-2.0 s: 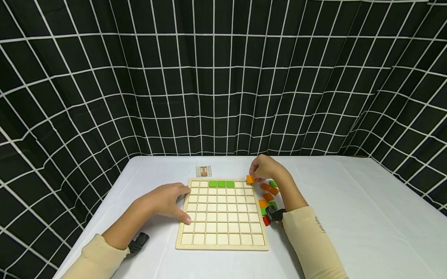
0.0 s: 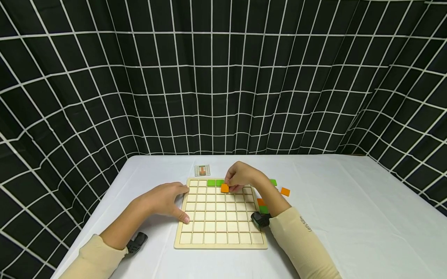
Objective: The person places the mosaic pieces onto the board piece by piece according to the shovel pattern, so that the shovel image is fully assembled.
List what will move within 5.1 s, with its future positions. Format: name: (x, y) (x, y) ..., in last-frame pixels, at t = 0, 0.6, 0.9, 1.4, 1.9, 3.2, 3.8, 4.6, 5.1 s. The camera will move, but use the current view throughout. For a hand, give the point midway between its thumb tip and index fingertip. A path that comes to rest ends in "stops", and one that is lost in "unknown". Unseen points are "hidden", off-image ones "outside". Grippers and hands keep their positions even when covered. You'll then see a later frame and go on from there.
orange square mosaic tile: (264, 186) (264, 186) (264, 186) (264, 186) (264, 186) (264, 187) (261, 186) (257, 184) (254, 181)
right hand: (231, 185) (228, 184) (227, 185) (226, 185) (238, 184) (267, 185) (267, 183) (262, 182) (260, 179)

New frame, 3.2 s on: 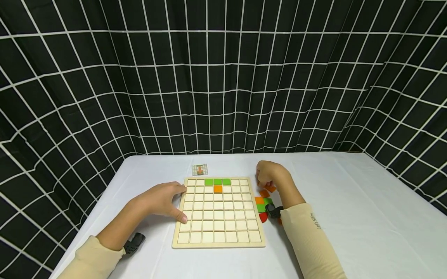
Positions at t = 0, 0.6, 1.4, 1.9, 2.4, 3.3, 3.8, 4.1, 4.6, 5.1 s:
orange square mosaic tile: (261, 185) (259, 184) (255, 182) (252, 179) (249, 182) (242, 185) (238, 186) (236, 186) (234, 187) (231, 188)
right hand: (264, 184) (264, 181) (260, 180) (257, 177) (254, 180) (248, 183) (244, 183) (242, 184) (240, 185) (237, 185)

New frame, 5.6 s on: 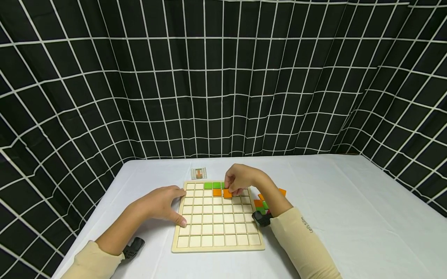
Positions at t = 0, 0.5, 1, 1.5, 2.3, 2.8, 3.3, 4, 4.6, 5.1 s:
orange square mosaic tile: (228, 194) (225, 195) (222, 195) (219, 198) stops
right hand: (233, 191) (230, 192) (228, 193) (226, 195) (224, 198) (226, 201) (260, 186) (271, 187) (271, 183) (266, 186)

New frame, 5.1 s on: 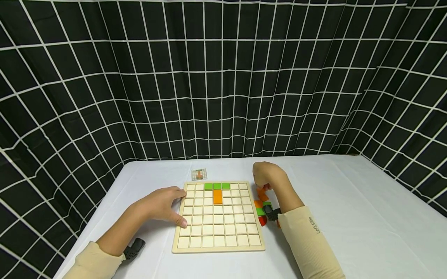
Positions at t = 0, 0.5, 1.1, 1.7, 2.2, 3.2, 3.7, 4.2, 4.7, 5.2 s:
orange square mosaic tile: (261, 191) (256, 188) (253, 187) (253, 190) (252, 196) (245, 198) (236, 199) (230, 202) (224, 204) (220, 205)
right hand: (266, 187) (262, 185) (258, 184) (259, 188) (256, 194) (249, 196) (241, 197) (236, 199) (230, 201) (227, 200)

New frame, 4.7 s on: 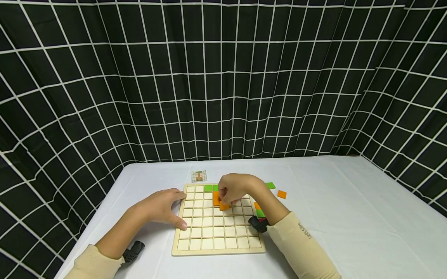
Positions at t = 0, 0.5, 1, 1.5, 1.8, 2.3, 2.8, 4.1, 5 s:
right hand: (229, 203) (226, 202) (224, 201) (223, 208) (226, 208) (251, 196) (264, 198) (262, 190) (259, 192)

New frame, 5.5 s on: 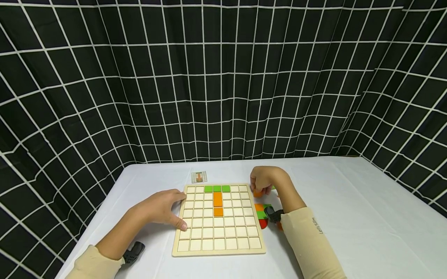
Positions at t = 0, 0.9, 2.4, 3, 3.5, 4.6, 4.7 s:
orange square mosaic tile: (258, 193) (247, 195) (213, 214) (210, 214) (209, 209) (208, 213) (208, 213)
right hand: (261, 192) (249, 192) (217, 211) (212, 210) (211, 205) (212, 209) (213, 211)

